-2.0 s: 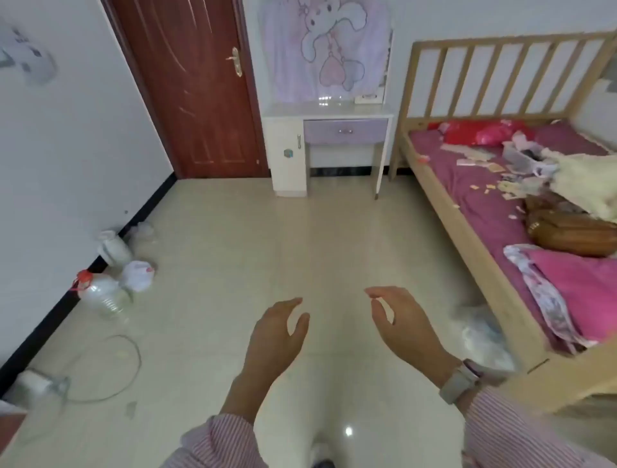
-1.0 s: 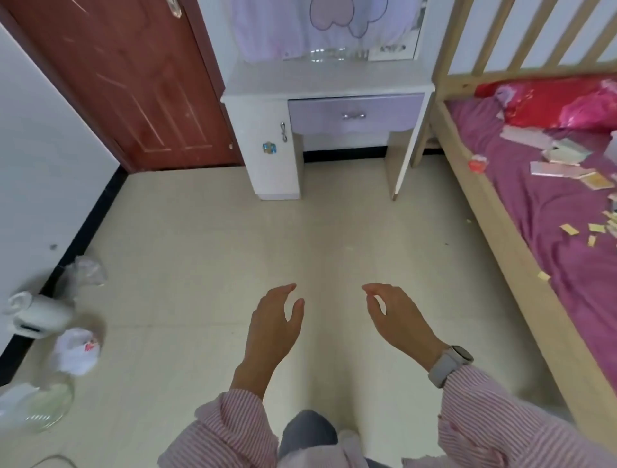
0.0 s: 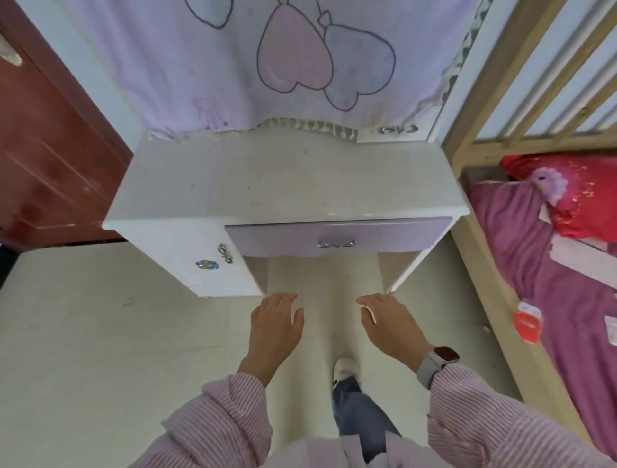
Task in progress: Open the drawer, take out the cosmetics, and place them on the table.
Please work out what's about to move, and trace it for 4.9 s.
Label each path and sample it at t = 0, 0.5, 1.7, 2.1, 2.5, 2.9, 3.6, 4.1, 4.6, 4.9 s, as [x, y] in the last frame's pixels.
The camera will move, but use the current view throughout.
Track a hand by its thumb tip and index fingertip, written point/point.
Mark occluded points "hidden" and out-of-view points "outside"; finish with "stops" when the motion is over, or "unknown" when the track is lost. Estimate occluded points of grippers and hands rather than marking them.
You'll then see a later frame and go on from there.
drawer with lilac front: [337, 238] [340, 236] [336, 244] [340, 247] [344, 259] stops
tan contour palette: hidden hidden [303, 248] [303, 248] [303, 248] [303, 248] [310, 271] [296, 255] [295, 252] [282, 225]
dark nine-pan eyeshadow palette: hidden hidden [348, 220] [348, 220] [348, 220] [348, 220] [351, 249] [362, 257] [366, 257] [344, 218]
silver makeup pen: hidden hidden [343, 270] [343, 270] [343, 270] [343, 270] [343, 270] [337, 271] [332, 264] [313, 216]
peach lip gloss tube: hidden hidden [341, 266] [341, 266] [341, 266] [341, 266] [341, 266] [337, 267] [333, 259] [312, 205]
left hand: [300, 304]/[296, 288] [294, 221]/[287, 202] [305, 255]/[298, 257] [302, 266]/[297, 260] [305, 289]/[301, 282] [313, 276]/[303, 275] [310, 266]/[311, 253] [297, 254]/[300, 249] [294, 249]/[295, 243] [271, 217]/[271, 211]
right hand: [364, 303]/[357, 296] [333, 252]/[332, 242] [347, 258]/[338, 252] [354, 260]/[353, 254] [359, 286]/[359, 278] [351, 272]/[353, 275] [354, 258]/[351, 252] [338, 269]/[347, 269] [344, 267]/[347, 270] [315, 224]/[323, 221]

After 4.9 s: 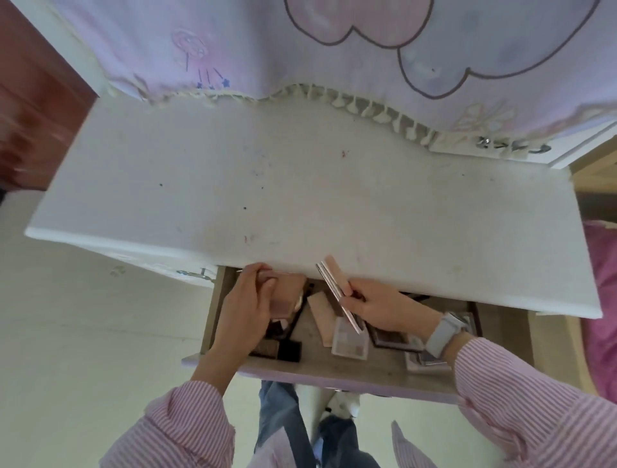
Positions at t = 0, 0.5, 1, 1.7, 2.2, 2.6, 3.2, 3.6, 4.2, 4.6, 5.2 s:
tan contour palette: [284, 294] [197, 176] [185, 124] [178, 118] stops
dark nine-pan eyeshadow palette: [393, 336] [254, 197] [202, 147] [227, 126] [243, 124] [226, 121] [232, 124] stops
silver makeup pen: [337, 295] [237, 166] [195, 121] [201, 121] stops
peach lip gloss tube: [338, 276] [241, 150] [202, 103] [211, 115] stops
pink blush compact: hidden hidden hidden hidden hidden hidden hidden hidden hidden [264, 316] [280, 319]
small white square compact: [260, 314] [260, 314] [260, 314] [260, 314] [260, 314] [260, 314] [260, 314] [261, 318] [263, 323] [259, 327] [271, 324]
clear pastel eyeshadow palette: [350, 340] [350, 340] [350, 340] [350, 340] [350, 340] [350, 340] [350, 340] [351, 336] [353, 329] [355, 325] [349, 325]
flat peach cosmetic tube: [323, 317] [323, 317] [323, 317] [323, 317] [323, 317] [323, 317] [323, 317] [320, 306] [323, 315] [356, 339] [347, 343]
left hand: [268, 277]/[270, 266] [173, 153]/[181, 144] [167, 107]/[165, 95] [202, 142]/[206, 125] [202, 143]/[201, 124] [202, 143]/[200, 124] [228, 305]/[236, 293] [268, 320]/[270, 298] [265, 326]/[259, 300] [262, 335]/[255, 309] [281, 327]/[273, 303]
right hand: [338, 298]/[352, 303] [245, 174]/[251, 178] [200, 120]/[206, 128] [239, 112]/[243, 98] [237, 129]/[252, 112] [230, 131]/[230, 105] [279, 313]/[272, 303] [311, 320]/[334, 301] [318, 330]/[330, 310] [353, 340]/[370, 321] [347, 347]/[357, 328]

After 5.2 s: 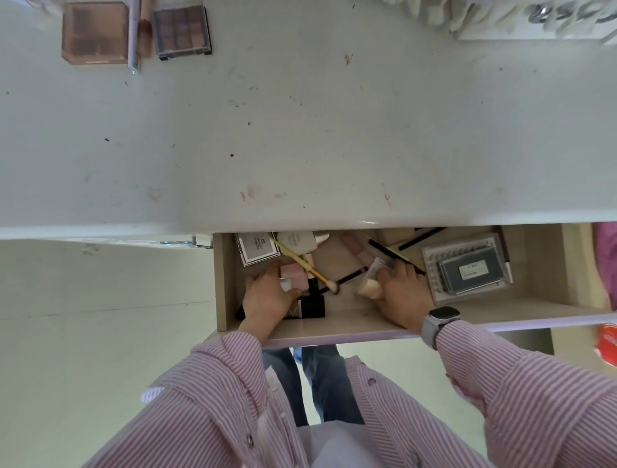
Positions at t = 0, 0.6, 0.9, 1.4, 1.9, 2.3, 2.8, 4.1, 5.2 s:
pink blush compact: [295, 276] [296, 283] [278, 274] [242, 68] [244, 9] outside [237, 9] [235, 19] [235, 19]
small white square compact: [286, 284] [281, 276] [258, 266] [224, 58] [249, 20] [254, 42] [260, 66] [269, 21] [270, 24]
clear pastel eyeshadow palette: [374, 271] [350, 278] [323, 252] [281, 45] outside outside outside outside [311, 21]
flat peach cosmetic tube: [370, 288] [359, 289] [352, 251] [329, 84] [317, 55] [338, 48] [319, 65] [355, 36] [360, 50]
left hand: [299, 285]/[284, 261] [299, 279]/[281, 261] [276, 265]/[275, 247] [235, 64]/[225, 37] [244, 16]/outside [257, 41]/[254, 20] [247, 76]/[250, 28] [307, 73]/[299, 25] [260, 294]/[263, 272]
right hand: [373, 292]/[378, 271] [359, 302]/[354, 275] [330, 268]/[333, 244] [309, 59]/[330, 38] [304, 19]/[324, 33] [323, 14]/[338, 23] [307, 26]/[321, 35] [339, 84]/[347, 47] [308, 281]/[315, 269]

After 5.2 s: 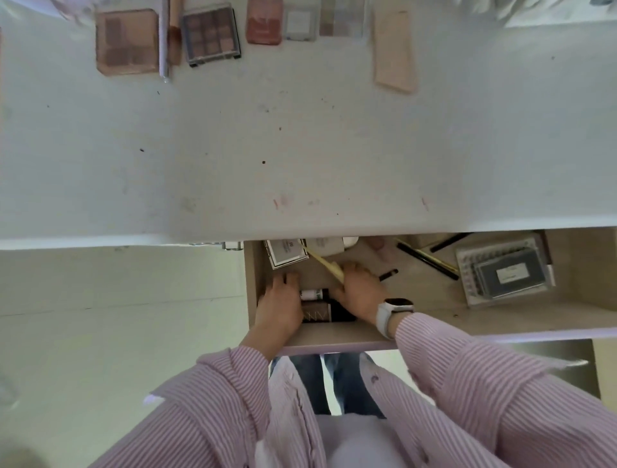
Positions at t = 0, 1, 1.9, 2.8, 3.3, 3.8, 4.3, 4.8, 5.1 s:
navy lipstick: hidden hidden [97, 132] [121, 128] [122, 119] [91, 101] [99, 118] stops
small white tube with black cap: [313, 294] [310, 279] [95, 105] [106, 97] [113, 94] stops
brown foundation bottle with square black cap: [325, 312] [335, 311] [154, 139] [142, 120] stops
beige concealer with black cap: hidden [363, 293] hidden [163, 117] stops
yellow makeup brush: [325, 263] [350, 291] [193, 136] [189, 96] [175, 112] [180, 130] stops
thin black makeup brush: [388, 275] [388, 275] [388, 275] [388, 275] [388, 275] [388, 275] [388, 275] [377, 279] [375, 292]
pair of black and gold makeup pencils: [428, 261] [428, 261] [428, 261] [428, 261] [428, 261] [428, 261] [428, 261] [414, 258] [407, 262]
left hand: [290, 298]/[291, 275] [306, 278]/[301, 279] [91, 102]/[95, 116] [90, 102]/[82, 77] [114, 109]/[100, 78] [107, 130]/[84, 93] [323, 298]/[325, 267] [369, 291]/[368, 270] [356, 290]/[357, 278]
right hand: [337, 284]/[343, 271] [355, 313]/[357, 294] [163, 159]/[177, 175] [173, 107]/[185, 120] [174, 129]/[182, 103] [212, 153]/[209, 128] [398, 293]/[389, 278] [436, 271]/[437, 256] [429, 272]/[427, 266]

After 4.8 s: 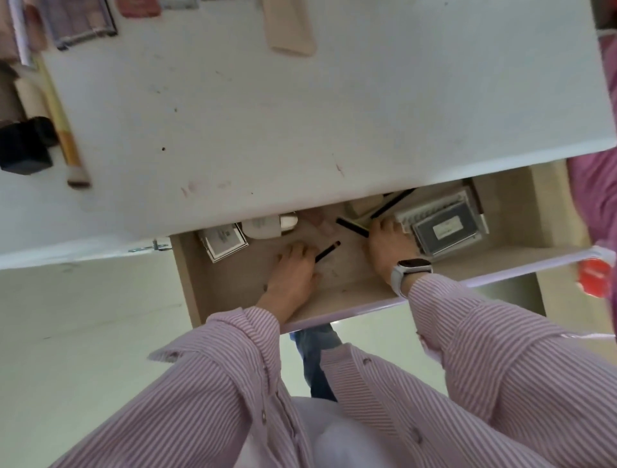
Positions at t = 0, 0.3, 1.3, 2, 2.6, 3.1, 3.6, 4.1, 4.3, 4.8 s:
thin black makeup brush: [322, 255] [324, 267] [275, 250] [87, 87] [72, 44] [100, 111] stops
white oval bottle with pink cap: [267, 227] [267, 227] [284, 267] [143, 110] [122, 73] [120, 87] stops
dusty pink lip tint: [317, 220] [317, 220] [306, 249] [169, 94] [156, 75] [159, 80] stops
pair of black and gold makeup pencils: [355, 228] [350, 233] [323, 248] [198, 109] [170, 50] [175, 66] stops
clear false eyelash tray: [416, 222] [416, 222] [416, 222] [416, 222] [416, 222] [416, 222] [426, 215] [440, 219] [437, 226] [400, 236]
dark grey case with white label: [446, 228] [446, 228] [446, 228] [446, 228] [446, 228] [446, 228] [443, 229] [443, 231] [444, 235] [408, 255]
brown lettered pen with white tip: [477, 205] [477, 205] [477, 205] [477, 205] [477, 205] [477, 205] [477, 205] [477, 205] [474, 209] [464, 222]
left hand: [315, 268]/[314, 248] [303, 269]/[304, 258] [287, 280]/[272, 247] [163, 105]/[110, 115] [126, 94]/[88, 51] [217, 140]/[212, 106] [410, 234]/[394, 224] [439, 229]/[429, 227] [433, 230]/[424, 222] [392, 253]/[376, 230]
right hand: [377, 238]/[378, 223] [372, 239]/[370, 234] [328, 258]/[334, 251] [175, 109]/[206, 127] [169, 64]/[170, 82] [285, 150]/[255, 133] [459, 221]/[470, 205] [453, 222]/[467, 206] [469, 208]/[469, 212] [460, 233]/[461, 229]

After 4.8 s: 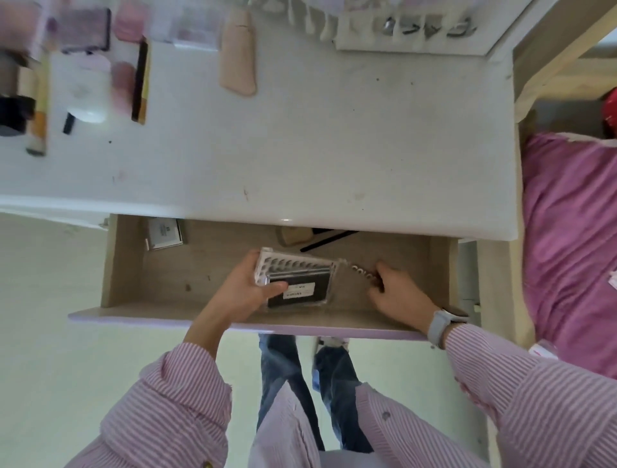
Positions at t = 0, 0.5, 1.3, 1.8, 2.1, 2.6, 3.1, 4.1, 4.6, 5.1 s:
clear false eyelash tray: [292, 267] [196, 170] [205, 111] [213, 137] [207, 134] [180, 103] [180, 103] [180, 103] hidden hidden
dark grey case with white label: [299, 289] [210, 180] [207, 124] [165, 138] [143, 103] [141, 121] [252, 118] [249, 124] hidden hidden
brown lettered pen with white tip: [362, 273] [261, 165] [261, 110] [238, 149] [224, 171] [238, 126] [293, 119] [277, 127] hidden hidden
long black eyebrow pencil: [328, 241] [328, 241] [328, 241] [328, 241] [328, 241] [328, 241] [328, 241] [328, 241] [325, 255] [337, 266]
left hand: [286, 283]/[277, 257] [179, 162]/[180, 155] [207, 144]/[196, 94] [180, 150]/[148, 123] [153, 109]/[145, 104] [154, 128]/[119, 105] [259, 123]/[230, 110] [271, 271]/[275, 247] [306, 273]/[301, 237] [302, 255]/[293, 222]
right hand: [370, 285]/[370, 281] [228, 186]/[265, 157] [248, 129]/[260, 122] [230, 165]/[247, 134] [223, 175]/[235, 139] [232, 141]/[242, 117] [296, 138]/[299, 108] [317, 268]/[303, 250] [346, 264]/[342, 243] [347, 274]/[347, 269]

